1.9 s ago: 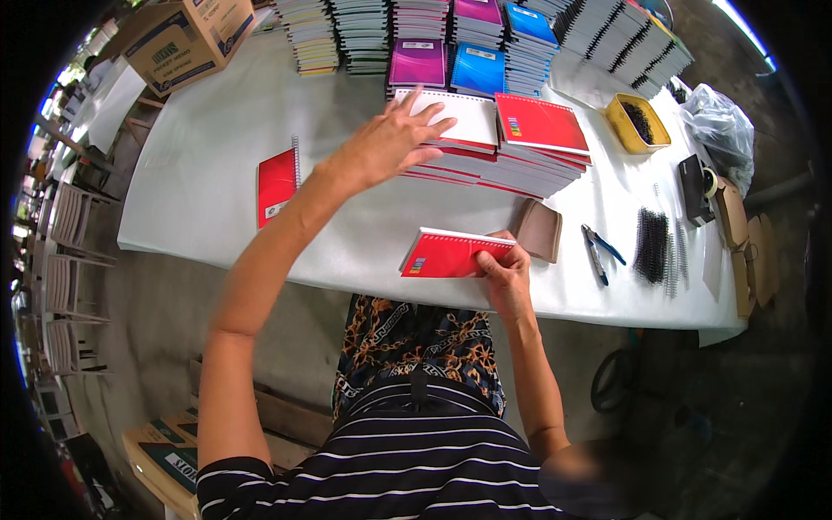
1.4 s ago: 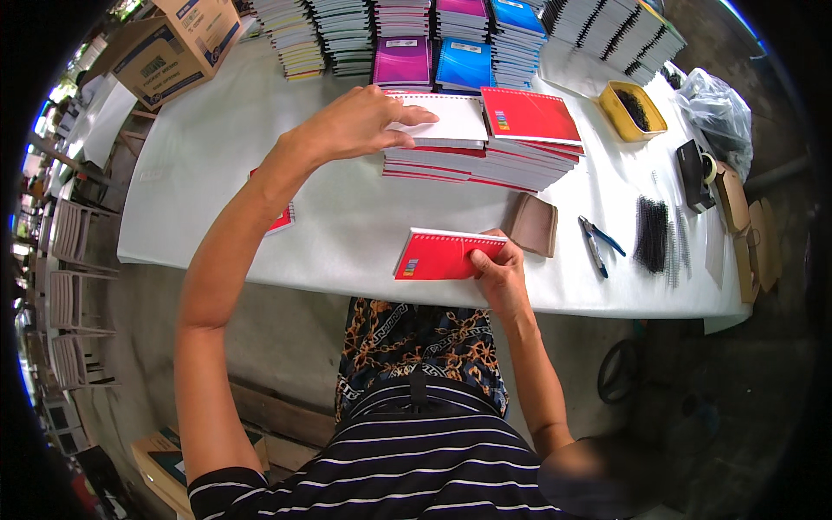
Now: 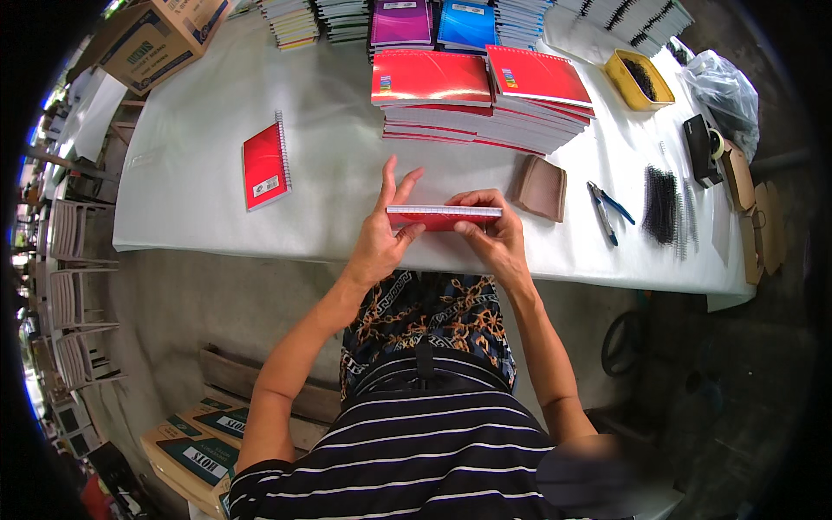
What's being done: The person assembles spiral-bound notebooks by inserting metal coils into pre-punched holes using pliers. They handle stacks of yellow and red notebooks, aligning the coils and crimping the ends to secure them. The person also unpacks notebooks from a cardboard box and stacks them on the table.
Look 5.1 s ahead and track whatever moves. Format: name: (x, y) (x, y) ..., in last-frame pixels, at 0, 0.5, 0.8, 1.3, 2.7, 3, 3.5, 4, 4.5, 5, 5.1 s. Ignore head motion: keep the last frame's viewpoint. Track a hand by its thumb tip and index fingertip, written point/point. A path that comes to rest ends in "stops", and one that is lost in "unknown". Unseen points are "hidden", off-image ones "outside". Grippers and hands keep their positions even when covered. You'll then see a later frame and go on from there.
red notebook: (442, 218) (446, 223) (438, 231) (440, 228) (440, 245) (438, 240) (443, 227) (443, 218) (444, 216) (449, 213) (444, 217)
black spiral coil: hidden hidden hidden (667, 187) (517, 267) (523, 250) (506, 248) (506, 229) (482, 226) (462, 210) (456, 217)
brown leather pad: (541, 188) (541, 188) (541, 188) (541, 188) (540, 187) (505, 228) (519, 223) (487, 208) (476, 200) (474, 189) (467, 188)
left hand: (427, 229)/(385, 157) (454, 227)/(479, 178) (450, 236)/(477, 201) (463, 234)/(488, 189) (463, 256)/(495, 212) (449, 249)/(474, 190) (449, 237)/(459, 178) (440, 224)/(455, 163) (438, 221)/(414, 140) (438, 213)/(403, 138) (432, 215)/(416, 150)
right hand: (453, 226)/(462, 203) (473, 227)/(482, 199) (648, 169)/(656, 173) (663, 164)/(664, 161) (549, 217)/(549, 187) (532, 242)/(510, 230) (551, 231)/(510, 221) (531, 209)/(501, 205) (503, 202)/(485, 199) (498, 194)/(474, 194) (501, 193)/(481, 187)

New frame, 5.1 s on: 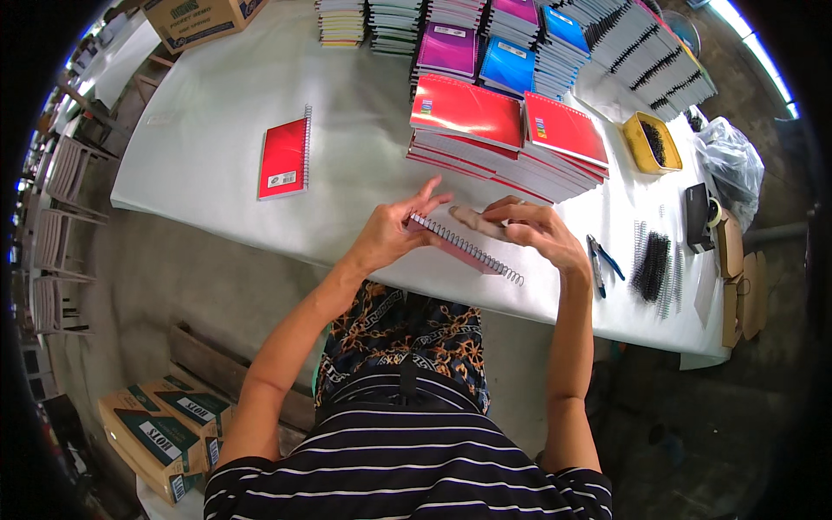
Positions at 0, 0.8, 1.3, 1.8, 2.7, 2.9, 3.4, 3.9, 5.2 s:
red notebook: (454, 246) (450, 235) (463, 242) (440, 215) (434, 223) (379, 221) (281, 161) (282, 157) (276, 155)
red notebook: (467, 110) (467, 110) (467, 110) (467, 110) (467, 110) (467, 110) (467, 110) (467, 110) (426, 204)
black spiral coil: (468, 248) (457, 232) (477, 234) (458, 217) (445, 223) (396, 220) (254, 181) hidden (251, 168)
brown leather pad: (481, 222) (528, 221) stops
blue-handled pliers: (601, 263) (601, 263) (601, 263) (515, 277) (574, 263) (599, 253) stops
left hand: (444, 241)/(439, 176) (431, 232)/(444, 176) (442, 242)/(456, 208) (452, 241)/(452, 197) (428, 254)/(437, 199) (341, 246)/(383, 188) (285, 167)/(279, 139) (290, 164)/(287, 134) (392, 169)/(416, 149)
right hand: (515, 234)/(493, 224) (454, 243)/(469, 224) (545, 232)/(564, 212) (510, 274)/(522, 255) (556, 261)/(559, 254) (506, 259)/(522, 205) (305, 203)/(300, 177) (326, 179)/(312, 152) (448, 237)/(462, 197)

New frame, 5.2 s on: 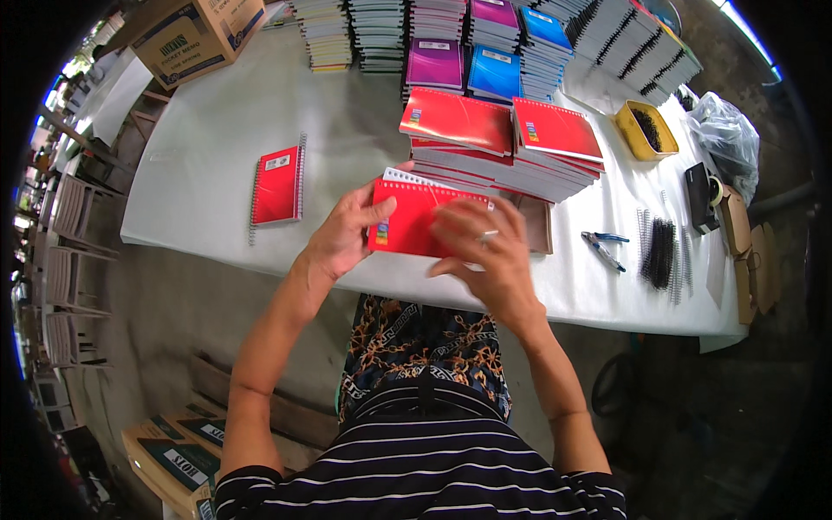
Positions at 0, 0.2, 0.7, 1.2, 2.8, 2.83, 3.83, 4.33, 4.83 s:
red notebook: (426, 218) (456, 252) (454, 265) (453, 265) (449, 258) (447, 259) (444, 272) (436, 272) (446, 254)
black spiral coil: hidden hidden hidden (640, 235) (536, 271) (536, 279) (516, 305) (512, 289) (516, 275)
brown leather pad: (533, 224) (533, 224) (533, 224) (533, 224) (533, 224) (533, 224) (526, 220) (511, 244) (510, 253)
left hand: (389, 189)/(411, 166) (425, 249)/(425, 183) (460, 271)/(449, 192) (481, 275)/(499, 232) (475, 268)/(490, 227) (476, 267)/(489, 227) (471, 297)/(497, 269) (447, 275)/(480, 238) (442, 258)/(462, 222)
right hand: (452, 249)/(460, 208) (475, 261)/(486, 233) (454, 275)/(467, 263) (639, 221)/(646, 223) (505, 273)/(510, 258) (503, 274)/(507, 259) (519, 251)/(512, 222) (522, 262)/(508, 238) (515, 263)/(490, 241)

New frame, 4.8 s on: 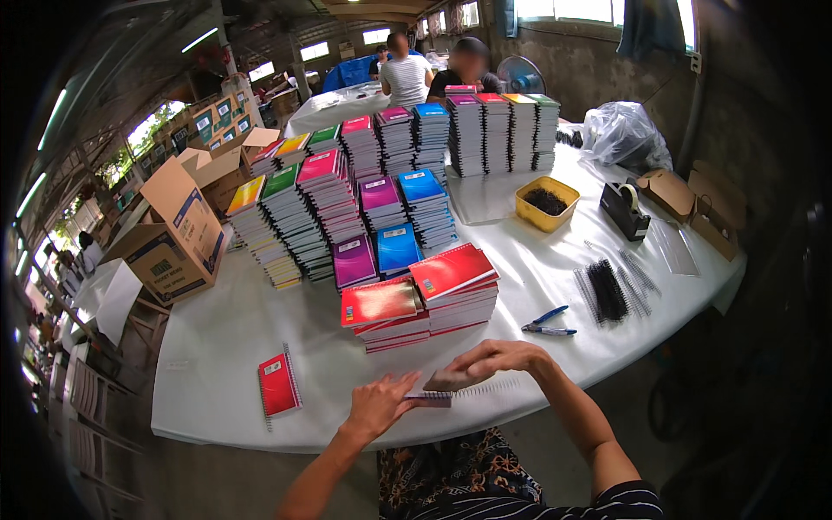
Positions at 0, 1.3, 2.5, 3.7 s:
red notebook: (416, 400) (423, 392) (406, 378) (327, 389)
black spiral coil: (471, 391) (436, 383) (420, 378) (336, 387)
brown leather pad: (455, 378) (431, 367) (460, 355) (460, 355)
blue-handled pliers: (546, 325) (546, 325) (532, 333) (528, 342)
left hand: (414, 404)/(416, 372) (411, 392)/(390, 353) (422, 402)/(406, 371) (338, 403)/(316, 374)
right hand: (459, 384)/(441, 377) (439, 370)/(428, 367) (530, 348)/(525, 330) (523, 348)/(523, 343)

